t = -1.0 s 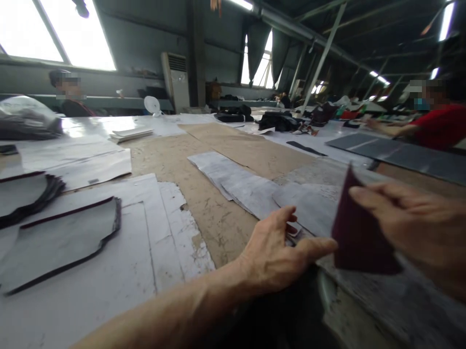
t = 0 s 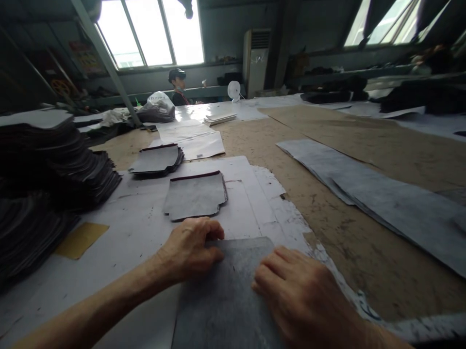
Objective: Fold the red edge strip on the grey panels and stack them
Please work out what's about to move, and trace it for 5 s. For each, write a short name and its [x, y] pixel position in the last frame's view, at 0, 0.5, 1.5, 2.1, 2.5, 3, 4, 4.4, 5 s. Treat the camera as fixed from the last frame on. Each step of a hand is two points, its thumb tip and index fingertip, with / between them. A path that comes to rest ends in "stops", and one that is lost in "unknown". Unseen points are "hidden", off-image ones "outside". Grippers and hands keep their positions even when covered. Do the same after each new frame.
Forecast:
grey panel with dark red backing: [226, 296] [234, 292] [217, 288] [204, 280] [199, 277] [198, 276] [218, 282] [245, 282] [255, 281]
left hand: [219, 250]/[224, 242] [218, 244]/[231, 245] [195, 250]/[215, 248] [190, 255]/[206, 255] [171, 265]/[191, 257] [169, 281]/[189, 270] [162, 292]/[190, 273] [224, 247]/[241, 234] [248, 246]/[269, 244]
right hand: [262, 278]/[260, 290] [246, 241]/[238, 243] [235, 251]/[227, 254] [221, 254]/[212, 244] [216, 254]/[198, 247] [213, 253]/[186, 245] [256, 263]/[237, 257] [291, 268]/[270, 257] [289, 269]/[267, 249]

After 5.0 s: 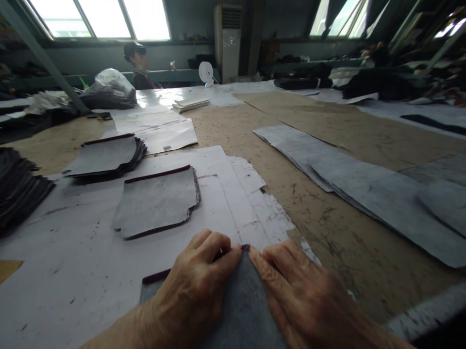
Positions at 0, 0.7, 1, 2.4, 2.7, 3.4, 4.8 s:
grey panel with dark red backing: [234, 310] [236, 308] [241, 309] [213, 324] [231, 293] [186, 268] [176, 191]
left hand: [224, 260]/[250, 253] [229, 272]/[253, 248] [233, 273]/[253, 253] [133, 284]/[152, 267] [171, 282]/[167, 285] [125, 272]/[121, 284] unknown
right hand: [275, 283]/[248, 260] [274, 267]/[258, 250] [273, 269]/[250, 248] [278, 275]/[242, 260] [276, 251]/[258, 234] unknown

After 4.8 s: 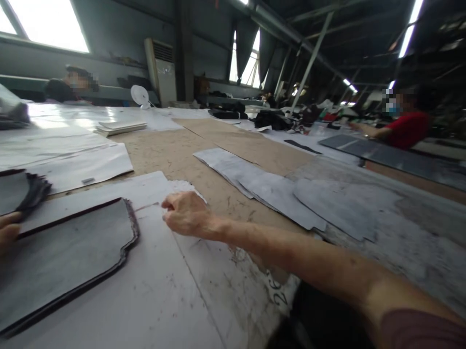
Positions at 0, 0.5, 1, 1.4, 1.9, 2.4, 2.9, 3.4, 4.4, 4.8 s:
grey panel with dark red backing: [333, 207] [333, 207] [334, 204] [333, 201] [331, 209] [314, 216] [283, 231] [176, 344] [167, 346] [164, 348]
right hand: [168, 214]/[165, 209] [337, 224]/[339, 217] [343, 229]/[345, 229] [340, 220]/[342, 218] [340, 211]/[343, 213] unknown

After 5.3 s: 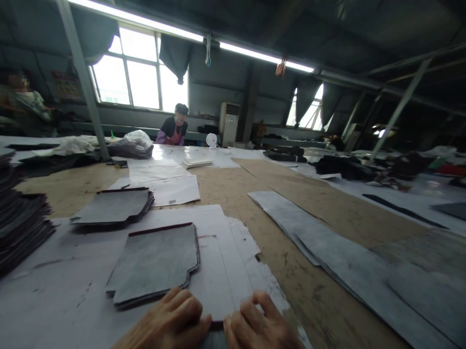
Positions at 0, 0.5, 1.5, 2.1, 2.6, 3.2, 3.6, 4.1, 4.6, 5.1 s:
grey panel with dark red backing: [216, 338] outside outside outside outside outside outside outside outside outside
left hand: [198, 330]/[207, 328] [197, 332]/[201, 333] [168, 328]/[190, 325] outside outside outside outside outside outside outside
right hand: [233, 324]/[225, 328] [223, 321]/[212, 334] [207, 342]/[187, 336] [207, 332]/[175, 328] [207, 333]/[171, 327] [208, 336]/[168, 325] [208, 338]/[168, 328] [209, 332]/[166, 324] [211, 341]/[178, 335] outside/[165, 338]

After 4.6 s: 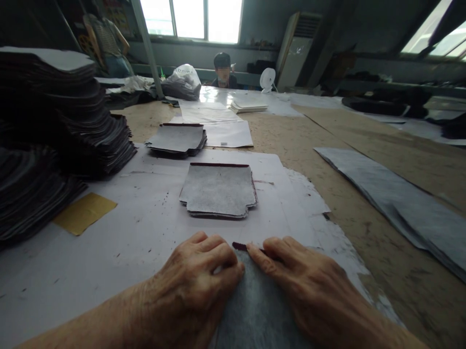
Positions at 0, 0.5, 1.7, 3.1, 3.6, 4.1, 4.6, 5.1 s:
grey panel with dark red backing: [258, 308] [259, 320] [269, 329] [304, 326] [309, 326] [308, 329] [289, 320] [288, 338]
left hand: [224, 293]/[244, 286] [229, 288]/[244, 282] [226, 252]/[240, 238] [301, 265]/[325, 263] [299, 274]/[323, 267] [300, 280]/[322, 271] [278, 271]/[307, 262] [275, 265]/[302, 238]
right hand: [281, 270]/[247, 254] [275, 275]/[235, 251] [350, 329]/[310, 305] [359, 314]/[317, 269] [358, 307]/[320, 266] [357, 295]/[324, 263] [351, 303]/[315, 262] [375, 282]/[347, 265]

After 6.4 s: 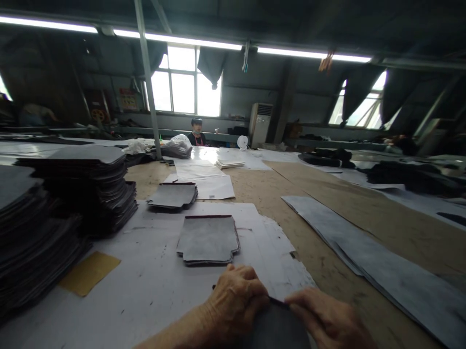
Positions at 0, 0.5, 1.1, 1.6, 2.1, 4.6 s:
grey panel with dark red backing: [269, 328] [218, 293] [272, 316] [239, 291] [211, 247] [243, 236]
left hand: [263, 298]/[267, 303] [274, 314]/[263, 307] [237, 275]/[237, 284] [207, 243]/[203, 256] [192, 215]/[194, 216] unknown

